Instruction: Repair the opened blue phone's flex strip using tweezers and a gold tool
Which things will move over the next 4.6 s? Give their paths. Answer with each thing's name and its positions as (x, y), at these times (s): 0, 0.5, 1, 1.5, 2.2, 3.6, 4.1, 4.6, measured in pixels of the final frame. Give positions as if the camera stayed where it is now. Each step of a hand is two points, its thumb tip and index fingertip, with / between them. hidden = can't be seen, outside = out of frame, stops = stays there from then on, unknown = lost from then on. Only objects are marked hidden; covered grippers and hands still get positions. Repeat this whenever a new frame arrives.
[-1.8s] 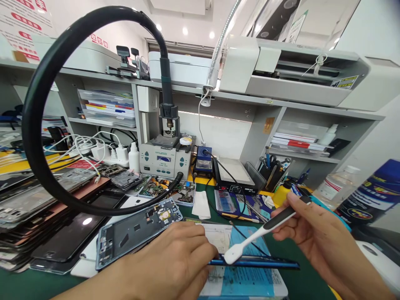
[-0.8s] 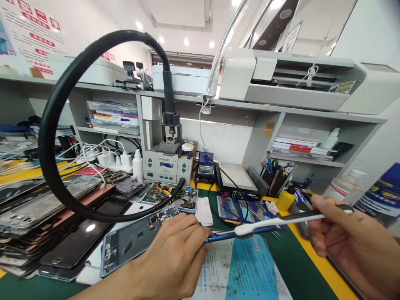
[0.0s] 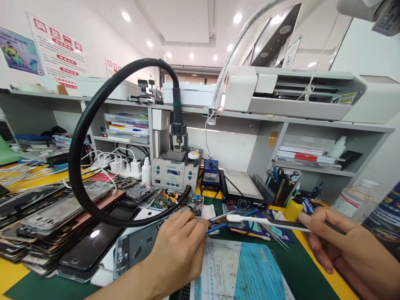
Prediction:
white and black toothbrush: (283, 224) (271, 231) (276, 235) (279, 236) (274, 233) (301, 229) (288, 235) (274, 240)
thin blue phone body: (217, 224) (217, 224) (221, 233) (223, 242) stops
left hand: (202, 232)/(211, 230) (203, 231)/(212, 230) (210, 241)/(216, 244) (213, 252)/(220, 254) (213, 252)/(217, 256) (212, 253)/(218, 256) (212, 253)/(218, 256) (214, 253)/(215, 262)
right hand: (296, 221)/(316, 239) (287, 219)/(304, 245) (288, 227)/(311, 247) (292, 231)/(315, 246) (288, 229)/(308, 244) (316, 220)/(343, 243) (299, 227)/(324, 244) (286, 229)/(308, 247)

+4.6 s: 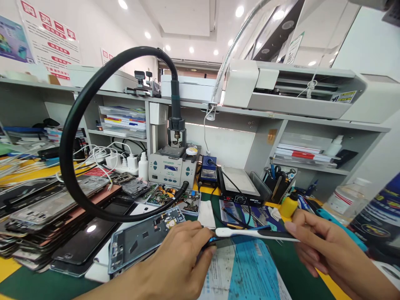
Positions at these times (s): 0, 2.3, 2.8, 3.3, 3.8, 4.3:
white and black toothbrush: (269, 235) (267, 240) (256, 240) (245, 240) (233, 240) (234, 246)
thin blue phone body: (219, 238) (213, 220) (213, 222) (205, 210) (199, 206) (203, 208)
left hand: (210, 248)/(211, 256) (202, 229)/(203, 238) (201, 229)/(207, 234) (193, 218)/(198, 224) (188, 213)/(195, 219) (192, 214)/(199, 214)
right hand: (282, 225)/(303, 242) (268, 248)/(292, 292) unknown

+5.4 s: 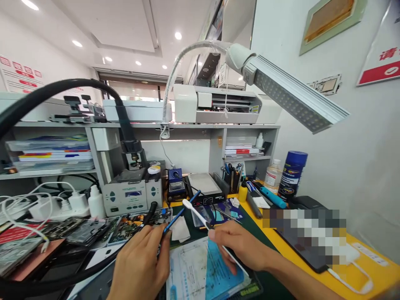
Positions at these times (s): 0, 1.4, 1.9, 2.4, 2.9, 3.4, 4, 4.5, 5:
white and black toothbrush: (214, 233) (224, 237) (225, 233) (220, 246) (217, 241) (218, 233) (218, 237) (216, 236) (217, 232)
thin blue phone body: (172, 223) (180, 245) (182, 243) (176, 248) (175, 247) stops
left hand: (167, 233)/(170, 232) (179, 249)/(181, 255) (176, 251)/(178, 260) (175, 248)/(174, 263) stops
right hand: (206, 234)/(232, 265) (214, 235)/(241, 262) (215, 228)/(239, 250) (218, 246)/(242, 272) (213, 233)/(219, 260) (213, 227)/(219, 252) (212, 230)/(217, 252) (210, 233)/(217, 252) (211, 230)/(231, 241)

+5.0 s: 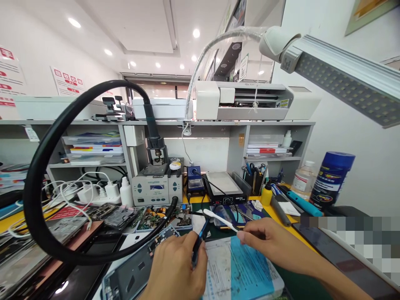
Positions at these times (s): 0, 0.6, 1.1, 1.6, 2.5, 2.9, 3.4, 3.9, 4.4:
white and black toothbrush: (242, 234) (240, 231) (240, 234) (239, 233) (239, 244) (239, 236) stops
right hand: (236, 231)/(258, 246) (234, 234)/(255, 248) (233, 235)/(258, 246) (232, 233)/(256, 245) (234, 247)/(247, 263) (233, 238)/(250, 254) (233, 234)/(243, 251) (233, 228)/(242, 250) (232, 230)/(244, 251)

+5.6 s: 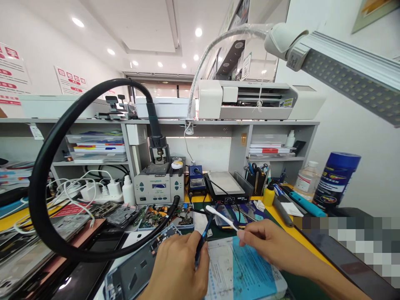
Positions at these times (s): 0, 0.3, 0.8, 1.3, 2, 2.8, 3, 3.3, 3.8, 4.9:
white and black toothbrush: (243, 234) (243, 244) (242, 239) (244, 241) (243, 244) (245, 237) (243, 242) (244, 237) (243, 243) (244, 243)
right hand: (234, 233)/(249, 252) (234, 242)/(246, 260) (234, 241)/(251, 256) (236, 238)/(248, 261) (236, 252)/(250, 271) (235, 240)/(247, 260) (235, 248)/(251, 267) (234, 240)/(248, 259) (235, 252)/(257, 268) (235, 248)/(252, 266)

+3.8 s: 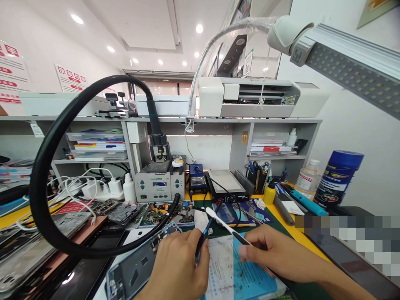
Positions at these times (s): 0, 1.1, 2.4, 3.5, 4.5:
right hand: (236, 249)/(257, 265) (235, 246)/(253, 264) (235, 239)/(250, 256) (237, 244)/(250, 262) (236, 241)/(250, 260)

